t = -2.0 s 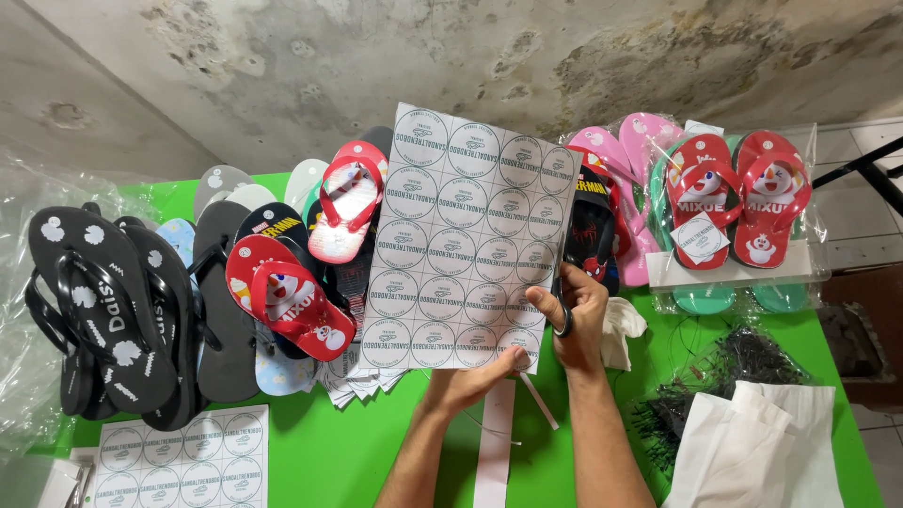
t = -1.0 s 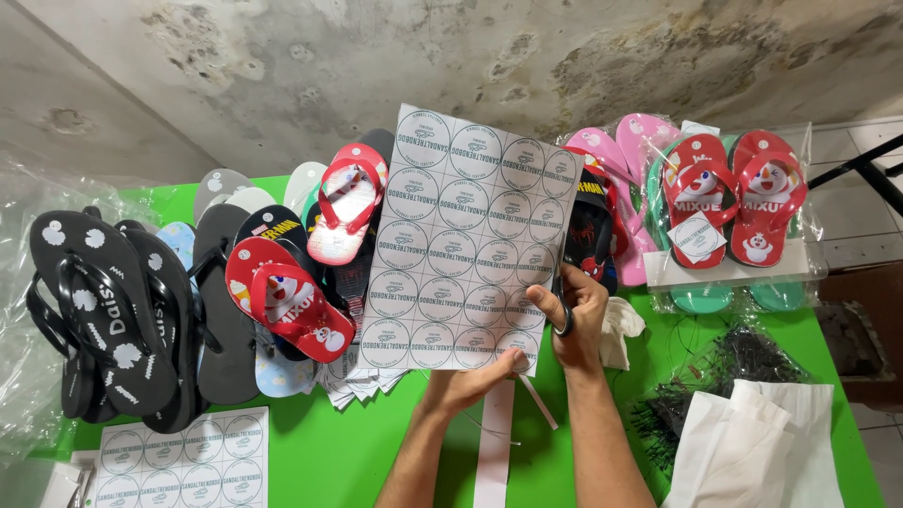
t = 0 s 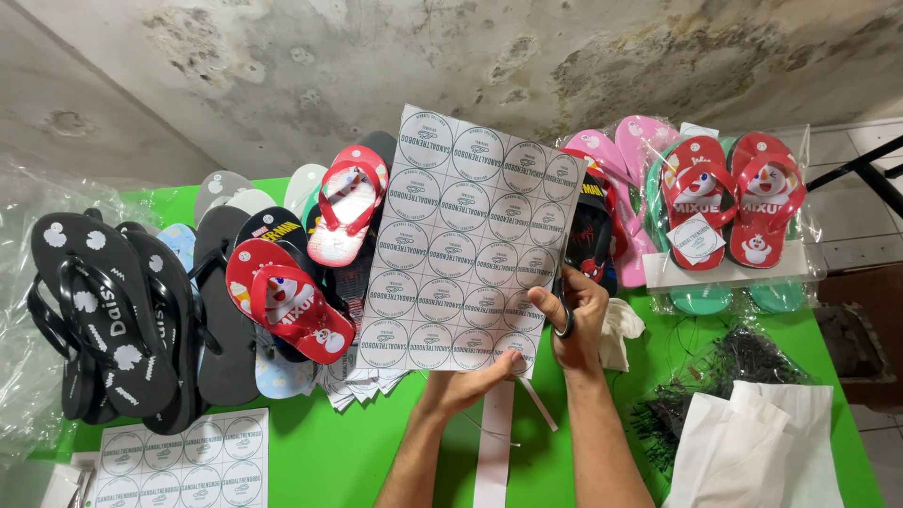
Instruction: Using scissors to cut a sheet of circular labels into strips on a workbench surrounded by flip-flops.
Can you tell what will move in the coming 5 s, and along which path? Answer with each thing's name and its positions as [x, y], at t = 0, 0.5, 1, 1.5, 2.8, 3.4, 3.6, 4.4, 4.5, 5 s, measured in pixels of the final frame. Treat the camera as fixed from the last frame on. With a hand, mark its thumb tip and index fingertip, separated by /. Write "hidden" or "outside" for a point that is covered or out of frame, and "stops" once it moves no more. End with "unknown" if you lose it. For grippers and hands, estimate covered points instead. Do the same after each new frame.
left hand: [504, 344]/[504, 319] [521, 346]/[500, 326] [518, 345]/[497, 327] [506, 348]/[494, 327] [504, 349]/[486, 327] [500, 340]/[494, 321] [500, 346]/[486, 323] [506, 360]/[493, 336] [507, 351]/[493, 328] [519, 357]/[496, 319]
right hand: [522, 284]/[532, 269] [521, 285]/[531, 267] [516, 284]/[527, 273] [523, 285]/[532, 273] [519, 289]/[531, 274] [515, 290]/[527, 276] [516, 289]/[528, 280] [513, 282]/[530, 289] [515, 282]/[531, 288] [528, 285]/[530, 278]

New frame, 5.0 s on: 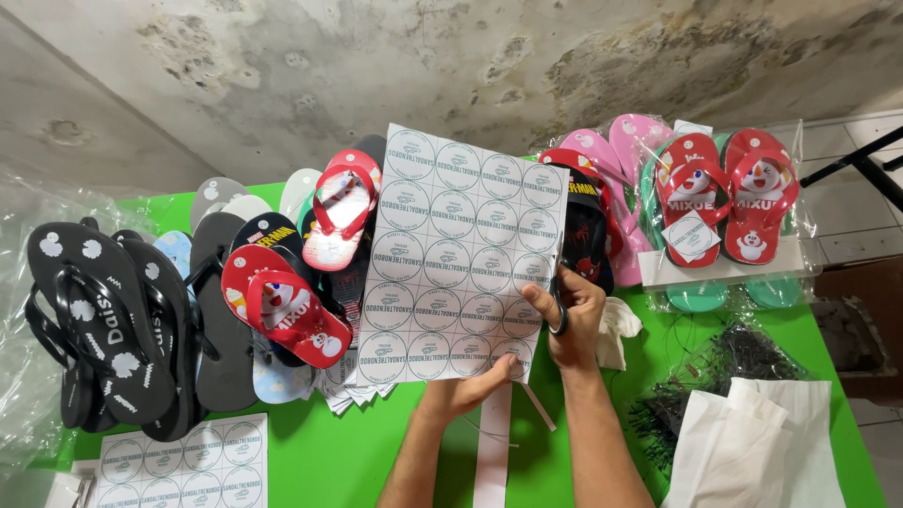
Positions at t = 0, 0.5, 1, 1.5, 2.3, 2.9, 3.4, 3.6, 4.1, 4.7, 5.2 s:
left hand: [517, 358]/[494, 320] [514, 359]/[492, 321] [510, 360]/[495, 333] [502, 361]/[491, 338] [500, 361]/[492, 330] [495, 364]/[489, 326] [491, 359]/[495, 326] [490, 361]/[494, 324] [490, 362]/[492, 325] [500, 369]/[496, 325] [506, 369]/[500, 325]
right hand: [524, 286]/[527, 279] [526, 287]/[528, 278] [523, 287]/[526, 285] [528, 288]/[525, 269] [524, 287]/[526, 278] [526, 288]/[529, 284] [528, 289]/[561, 239] [528, 289]/[555, 243] [526, 289]/[554, 242] [533, 287]/[562, 240] [536, 287]/[564, 238]

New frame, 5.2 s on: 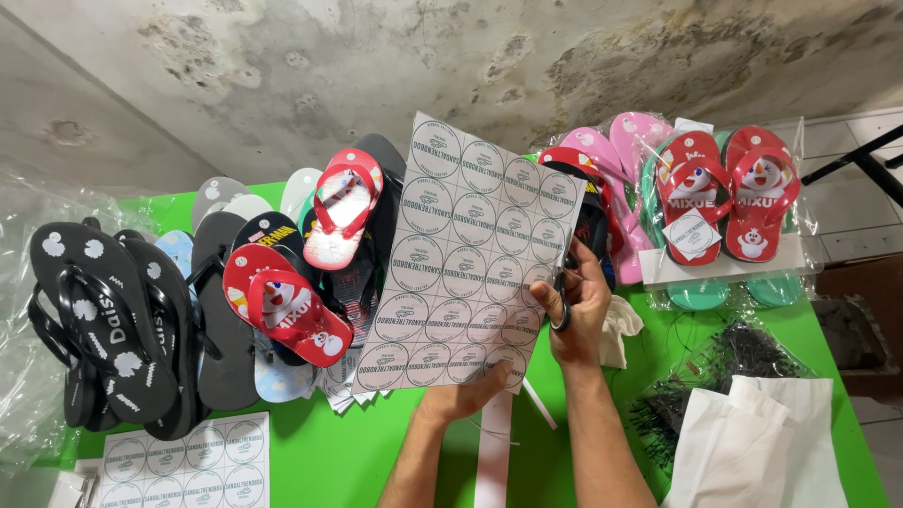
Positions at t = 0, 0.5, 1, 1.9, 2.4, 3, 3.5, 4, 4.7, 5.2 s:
white sheet of circular labels: [470, 258] [470, 262] [468, 265] [469, 263] [471, 265] [470, 264] [472, 263] [474, 263] [475, 266] [488, 272]
black-handled scissors: [560, 294] [563, 294] [563, 293] [564, 292] [567, 291] [564, 290] [567, 291] [572, 290] [571, 288] [585, 293]
left hand: [507, 366]/[501, 323] [510, 368]/[504, 329] [478, 345]/[508, 346] [508, 374]/[508, 344] [501, 370]/[509, 342] [503, 373]/[502, 330] [502, 375]/[505, 334] [502, 375]/[501, 334] [503, 379]/[509, 341] [512, 397]/[501, 349]
right hand: [536, 284]/[565, 235] [538, 285]/[566, 237] [540, 284]/[566, 237] [539, 283]/[566, 235] [540, 281]/[571, 234] [536, 279]/[567, 234] [540, 281]/[571, 234] [549, 281]/[580, 234] [547, 277]/[581, 233] [561, 283]/[588, 230]

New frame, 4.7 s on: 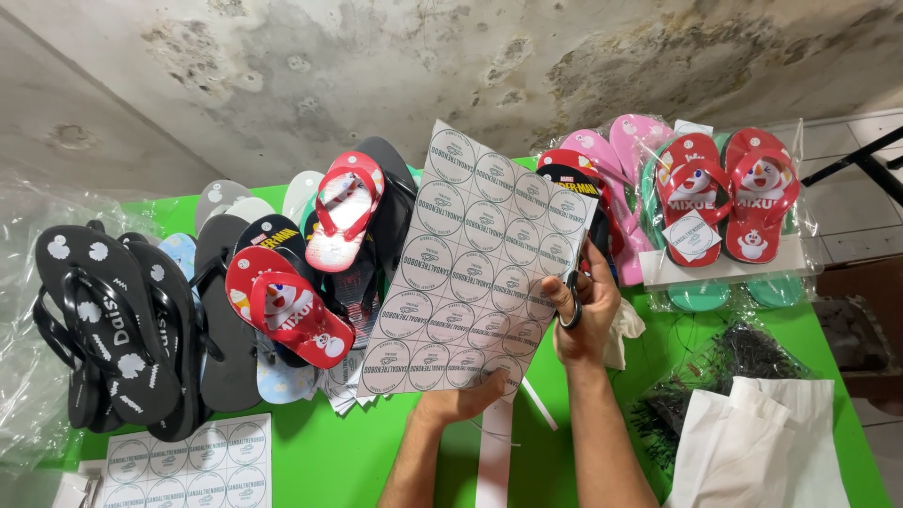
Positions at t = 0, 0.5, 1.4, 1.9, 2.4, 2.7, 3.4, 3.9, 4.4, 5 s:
white sheet of circular labels: [476, 268] [488, 274] [493, 291] [506, 292] [484, 301] [500, 311] [473, 349] [448, 342] [447, 348] [444, 349]
black-handled scissors: [571, 291] [585, 295] [597, 314] [607, 321] [586, 318] [599, 318] [577, 332] [548, 323] [548, 331] [541, 328]
left hand: [504, 381]/[510, 343] [512, 400]/[501, 351] unknown
right hand: [547, 280]/[581, 236] [561, 285]/[587, 233] [571, 278]/[584, 214] [578, 284]/[596, 222] [555, 296]/[561, 231] [536, 297]/[536, 239] [535, 327]/[539, 243] [508, 331]/[525, 258] stops

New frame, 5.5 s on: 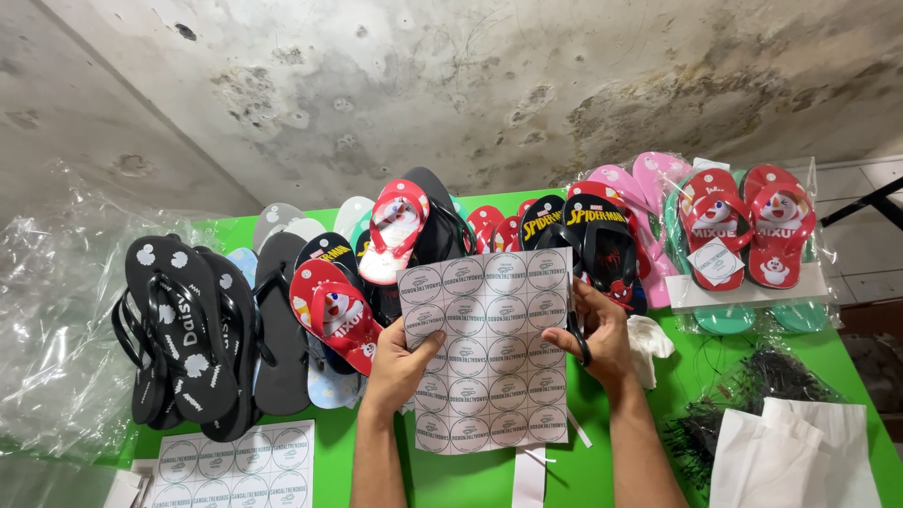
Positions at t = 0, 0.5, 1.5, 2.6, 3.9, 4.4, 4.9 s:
right hand: [539, 334]/[557, 269] [540, 333]/[559, 268] [538, 328]/[559, 267] [540, 328]/[559, 261] [541, 323]/[561, 267] [539, 321]/[560, 269] [553, 323]/[563, 275]

